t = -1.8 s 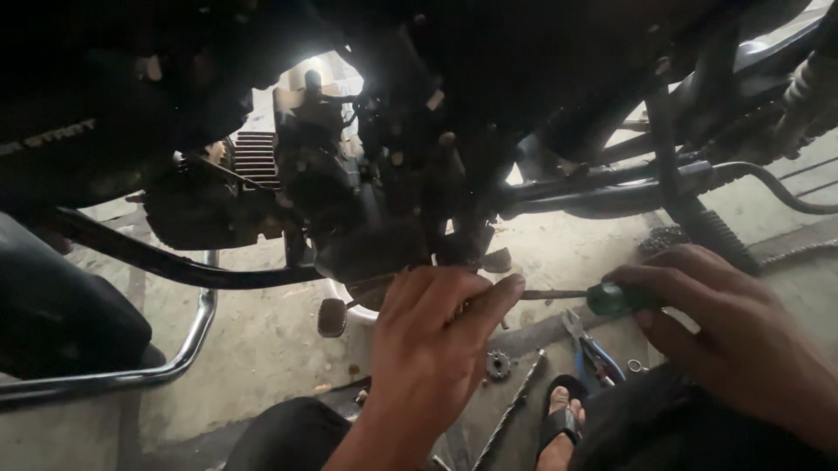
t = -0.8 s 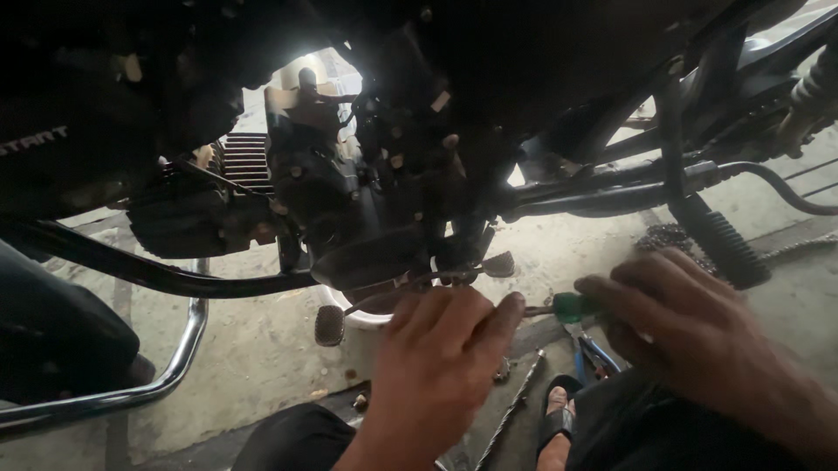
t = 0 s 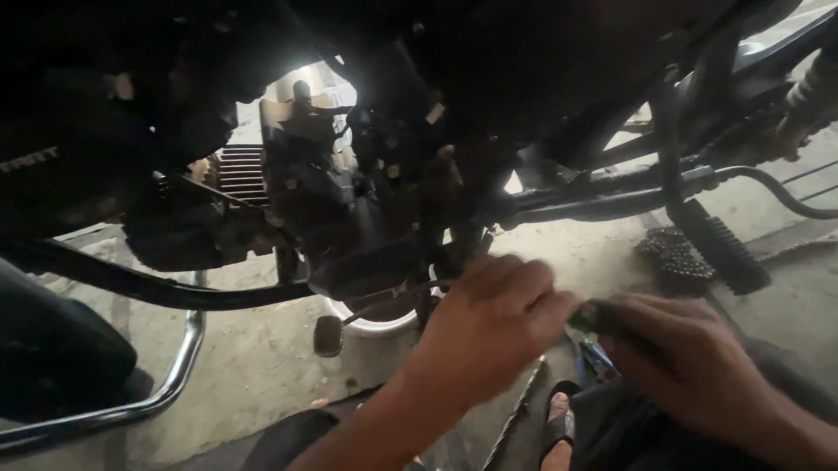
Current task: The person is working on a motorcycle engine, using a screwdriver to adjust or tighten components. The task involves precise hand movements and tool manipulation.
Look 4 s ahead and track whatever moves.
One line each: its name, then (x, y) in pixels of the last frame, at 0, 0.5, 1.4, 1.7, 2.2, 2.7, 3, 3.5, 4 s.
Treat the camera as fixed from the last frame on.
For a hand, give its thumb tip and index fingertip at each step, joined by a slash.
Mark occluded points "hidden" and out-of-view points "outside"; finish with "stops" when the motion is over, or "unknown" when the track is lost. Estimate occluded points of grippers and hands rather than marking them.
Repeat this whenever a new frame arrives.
green-handled screwdriver: (581, 314) (571, 250) (562, 245) (576, 239) (579, 250) (558, 267) (563, 243) (562, 269) (586, 260)
left hand: (562, 319)/(574, 302) (556, 212)/(570, 200) (541, 206)/(556, 199) (543, 194)/(550, 184) (577, 179)/(571, 182) (564, 187)/(550, 205) (598, 199)/(596, 202) (551, 190)/(540, 217) (571, 252)/(585, 227)
right hand: (623, 346)/(602, 312) (593, 272)/(565, 277) (586, 265)/(567, 285) (612, 259)/(570, 264) (574, 274)/(583, 242) (602, 277)/(592, 300) (563, 297)/(568, 283) (608, 290)/(588, 268) (607, 296)/(639, 269)

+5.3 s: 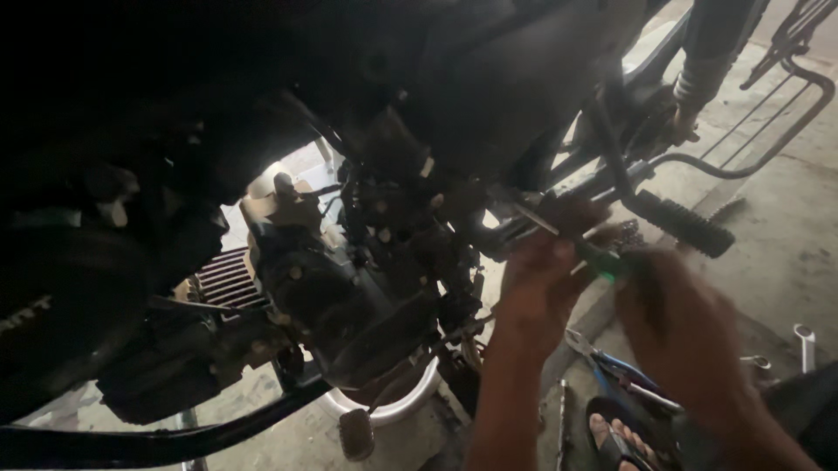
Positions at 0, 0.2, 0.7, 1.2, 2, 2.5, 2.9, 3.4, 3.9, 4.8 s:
green-handled screwdriver: (592, 256) (597, 261) (585, 272) (594, 265) (595, 265) (593, 267) (596, 256) stops
left hand: (568, 255)/(579, 219) (570, 253)/(573, 216) (558, 252)/(563, 212) (577, 258)/(581, 216) (577, 249)/(586, 220) (582, 248)/(581, 217) (591, 250)/(599, 224) (578, 245)/(585, 200) (585, 250)/(589, 214) (578, 258)/(585, 208)
right hand: (625, 288)/(632, 262) (610, 299)/(638, 253) (640, 289)/(618, 278) (633, 298)/(629, 274) (617, 305)/(620, 310) (651, 285)/(633, 295) (621, 297)/(615, 280) (645, 295)/(660, 259) (642, 289)/(651, 254) (637, 298)/(637, 263)

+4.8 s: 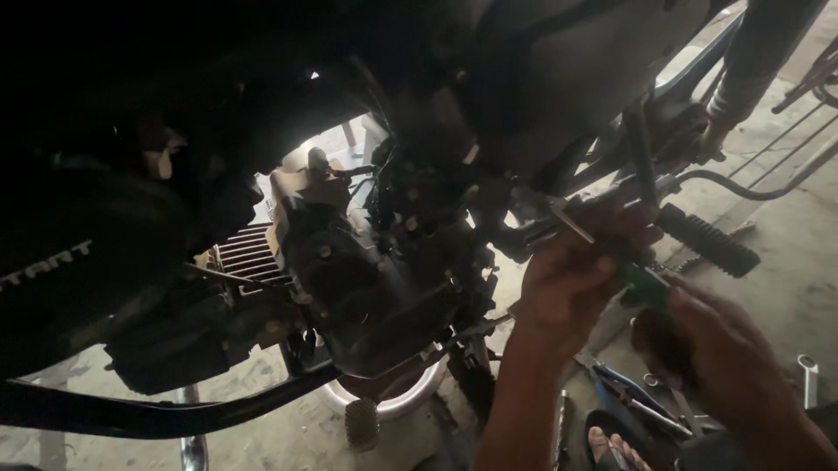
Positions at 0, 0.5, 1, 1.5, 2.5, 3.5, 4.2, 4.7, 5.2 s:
green-handled screwdriver: (623, 268) (619, 262) (615, 267) (623, 275) (624, 262) (630, 266) (634, 261) (609, 258) (693, 255)
left hand: (608, 267)/(617, 218) (606, 260)/(616, 219) (596, 247)/(598, 221) (606, 264)/(619, 236) (617, 259)/(616, 228) (614, 258)/(622, 223) (609, 263)/(619, 218) (507, 182)/(520, 183) (492, 187)/(503, 192)
right hand: (658, 314)/(659, 279) (658, 309)/(668, 275) (645, 314)/(668, 263) (663, 307)/(649, 297) (654, 314)/(667, 266) (655, 289)/(672, 267) (668, 290)/(672, 260) (633, 302)/(656, 270) (669, 311)/(686, 277)

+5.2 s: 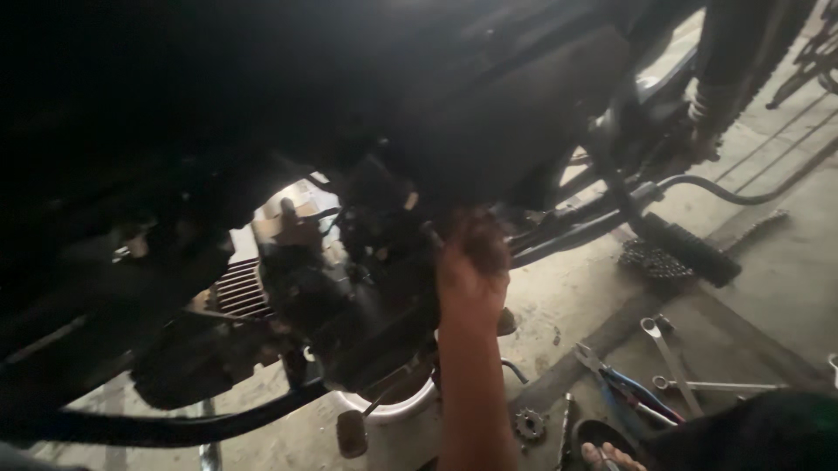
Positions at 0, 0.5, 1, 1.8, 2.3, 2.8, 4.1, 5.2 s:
green-handled screwdriver: (657, 272) (752, 263) (620, 252) (613, 257) (608, 249) (630, 262) (637, 248) (624, 259)
left hand: (459, 210)/(470, 214) (546, 265)/(567, 253) (584, 221)/(597, 210) (584, 224)/(595, 216) (583, 216)/(605, 230) (624, 229)/(635, 239) (621, 254)/(626, 217) (610, 257)/(618, 215)
right hand: (638, 328)/(655, 293) (649, 310)/(659, 273) (647, 289)/(647, 260) (645, 282)/(633, 274) (640, 266)/(615, 282) (636, 285)/(640, 232) (688, 290)/(702, 269) (658, 290)/(674, 261)

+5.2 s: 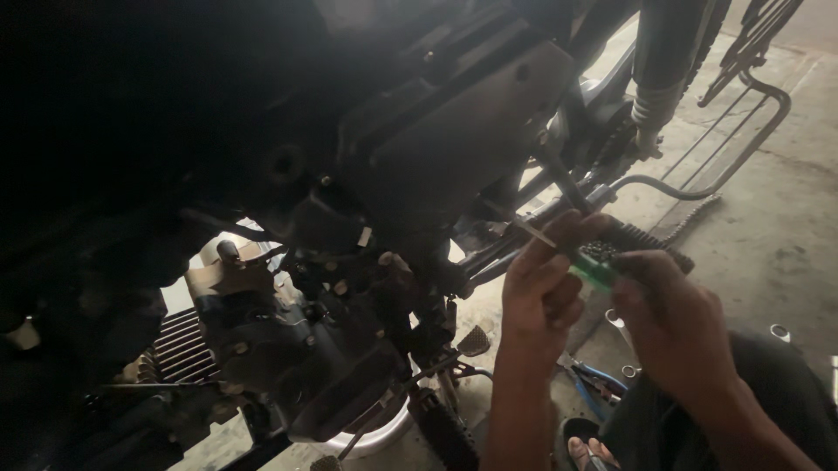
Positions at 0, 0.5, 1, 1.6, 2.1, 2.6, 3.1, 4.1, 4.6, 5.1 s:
left hand: (561, 265)/(567, 221) (590, 255)/(586, 218) (569, 253)/(560, 209) (591, 265)/(590, 216) (579, 252)/(582, 222) (573, 261)/(575, 217) (586, 253)/(588, 221) (579, 265)/(583, 225) (591, 264)/(592, 232) (582, 280)/(590, 233)
right hand: (613, 287)/(624, 258) (611, 287)/(617, 259) (617, 281)/(627, 245) (615, 280)/(622, 257) (607, 298)/(625, 249) (631, 284)/(638, 253) (614, 303)/(631, 253) (639, 287)/(644, 255) (623, 300)/(644, 265) (618, 306)/(624, 273)

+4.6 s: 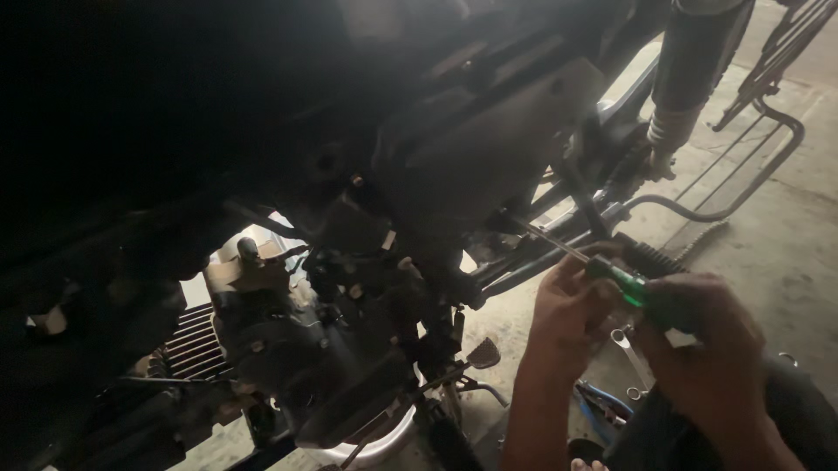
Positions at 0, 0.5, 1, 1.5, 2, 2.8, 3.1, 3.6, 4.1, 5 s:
green-handled screwdriver: (604, 270) (601, 279) (605, 279) (603, 274) (641, 276) (728, 190) (718, 144) (703, 148) (707, 151) (725, 116)
left hand: (614, 283)/(614, 251) (604, 298)/(613, 252) (601, 282)/(597, 248) (586, 282)/(595, 242) (505, 208)/(525, 205) (589, 204)/(605, 200) (632, 147)/(636, 150) (671, 122)/(664, 115) (671, 122)/(664, 122) (682, 98)/(694, 121)
right hand: (644, 320)/(666, 287) (638, 326)/(647, 293) (643, 312)/(664, 272) (634, 313)/(645, 277) (689, 311)/(684, 287) (773, 220)/(775, 199) (755, 172)/(763, 148) (754, 171)/(761, 158) (752, 175)/(751, 157) (763, 172)/(765, 127)

